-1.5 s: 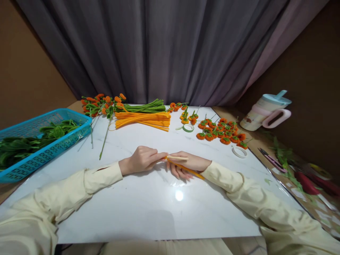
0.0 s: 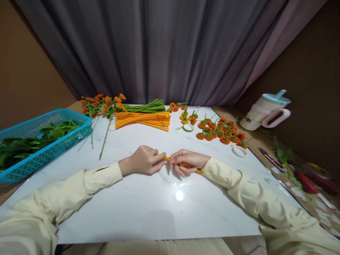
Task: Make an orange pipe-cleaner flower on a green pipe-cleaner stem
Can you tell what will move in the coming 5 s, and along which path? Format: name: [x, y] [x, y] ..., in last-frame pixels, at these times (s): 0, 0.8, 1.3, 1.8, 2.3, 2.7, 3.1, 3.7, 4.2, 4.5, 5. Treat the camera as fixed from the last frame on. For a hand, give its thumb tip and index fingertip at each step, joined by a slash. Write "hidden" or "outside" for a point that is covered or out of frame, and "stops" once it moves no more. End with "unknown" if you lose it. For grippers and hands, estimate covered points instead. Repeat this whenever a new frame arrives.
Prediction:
orange pipe cleaner: [168, 159] [169, 166] [159, 163] [168, 155] [168, 156] [169, 156] [168, 159] [168, 164] [167, 166] [166, 165] [166, 163]
flat wooden stick: [168, 161] [176, 171] [177, 170] [174, 152] [171, 152] [169, 154] [170, 159] [172, 167] [177, 171] [176, 170] [175, 168]
left hand: [163, 161]/[162, 157] [164, 169]/[166, 164] [163, 166]/[169, 163] [161, 154]/[165, 150] [163, 154]/[164, 151] [162, 155]/[163, 154] [163, 160]/[164, 157] [165, 167]/[162, 162] [165, 169]/[164, 163] [163, 166]/[163, 162] [162, 165]/[164, 161]

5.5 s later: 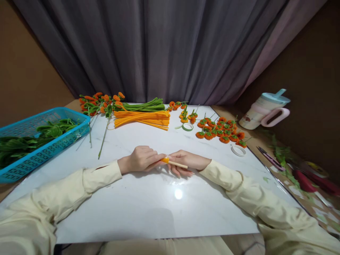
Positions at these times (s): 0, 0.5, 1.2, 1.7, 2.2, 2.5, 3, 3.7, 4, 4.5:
orange pipe cleaner: [165, 160] [157, 155] [166, 149] [166, 152] [167, 154] [167, 153] [167, 155] [167, 154] [166, 159] [166, 162]
flat wooden stick: [175, 164] [175, 159] [173, 149] [172, 146] [171, 149] [168, 151] [167, 155] [167, 160] [166, 162] [173, 167]
left hand: [162, 162]/[164, 156] [159, 159]/[171, 154] [160, 153]/[164, 148] [159, 150]/[165, 147] [162, 152]/[164, 148] [161, 153]/[164, 150] [163, 156]/[159, 156] [158, 153]/[159, 154] [161, 159]/[156, 159] [161, 161]/[159, 161]
right hand: [166, 157]/[170, 170] [166, 156]/[170, 168] [166, 152]/[160, 161] [165, 158]/[162, 165] [166, 160]/[167, 168] [170, 156]/[173, 164] [173, 154]/[177, 162] [174, 153]/[178, 160] [174, 154]/[179, 160] [172, 158]/[177, 164]

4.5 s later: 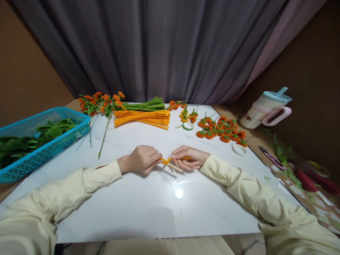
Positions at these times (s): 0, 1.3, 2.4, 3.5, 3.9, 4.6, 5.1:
orange pipe cleaner: [166, 161] [166, 149] [161, 155] [166, 163] [164, 160] [157, 153] [167, 152]
flat wooden stick: [173, 166] [172, 147] hidden [175, 169] [174, 165] [173, 157] [171, 149]
left hand: [161, 160]/[159, 160] [156, 150]/[165, 146] [160, 159]/[167, 156] [165, 166]/[159, 161] [163, 163]/[159, 159] [157, 153]/[169, 152] [162, 151]/[164, 147]
right hand: [172, 157]/[177, 164] [166, 155]/[169, 164] [172, 157]/[177, 165] [172, 160]/[178, 168] [168, 159]/[175, 169] [165, 155]/[167, 168] [164, 160]/[170, 169]

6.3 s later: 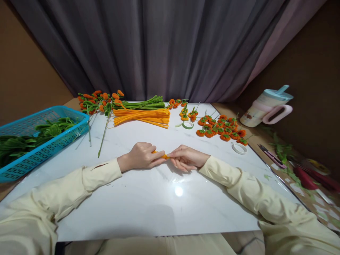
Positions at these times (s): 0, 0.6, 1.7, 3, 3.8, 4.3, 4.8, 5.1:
orange pipe cleaner: [165, 157] [166, 159] [156, 148] [158, 147] [158, 146] [159, 148] [165, 150] [165, 150]
flat wooden stick: [169, 158] [171, 163] [173, 151] [171, 148] stops
left hand: [165, 159]/[160, 154] [164, 161]/[163, 157] [156, 149]/[169, 145] [162, 150]/[166, 144] [163, 152]/[166, 146] [165, 152]/[163, 148] stops
right hand: [168, 156]/[177, 166] [169, 154]/[176, 162] [166, 151]/[169, 162] [167, 153]/[170, 160] [168, 153]/[170, 161] [168, 153]/[169, 161] [170, 150]/[172, 154] [169, 153]/[169, 150]

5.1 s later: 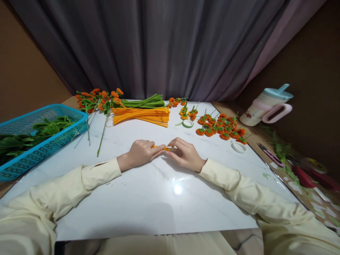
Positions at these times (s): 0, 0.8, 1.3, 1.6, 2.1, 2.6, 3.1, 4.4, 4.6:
right hand: [169, 152]/[169, 149] [168, 148]/[170, 154] [173, 149]/[169, 148] [171, 148]/[166, 144] [170, 149]/[163, 146] [170, 152]/[168, 154] [169, 150]/[167, 152] [166, 156]/[172, 156] [167, 155]/[173, 156]

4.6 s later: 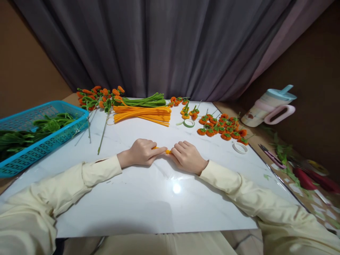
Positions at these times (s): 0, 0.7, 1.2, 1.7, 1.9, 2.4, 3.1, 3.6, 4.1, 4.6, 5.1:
orange pipe cleaner: [167, 152] [161, 153] [165, 139] [167, 133] [166, 140] [166, 141] [167, 142] [168, 140] [170, 140] [172, 136] [174, 130]
flat wooden stick: hidden hidden [166, 142] [166, 136] [165, 148] [165, 149] [166, 148] [167, 146] [169, 139] [172, 133] [175, 125]
left hand: [161, 153]/[165, 150] [162, 157]/[167, 154] [162, 119]/[170, 125] [177, 113]/[177, 122] [181, 117]/[176, 128] [179, 119]/[176, 120] [176, 120]/[174, 129] [175, 121]/[173, 131] [177, 127]/[178, 134] [178, 134]/[180, 139] [179, 133]/[179, 136]
right hand: [168, 154]/[174, 155] [167, 160]/[173, 161] [170, 152]/[174, 158] [164, 146]/[166, 151] [164, 146]/[167, 151] [162, 146]/[163, 149] [164, 146]/[164, 147] [164, 145]/[166, 150] [165, 144]/[164, 148] [168, 143]/[166, 148] [171, 139]/[167, 144]

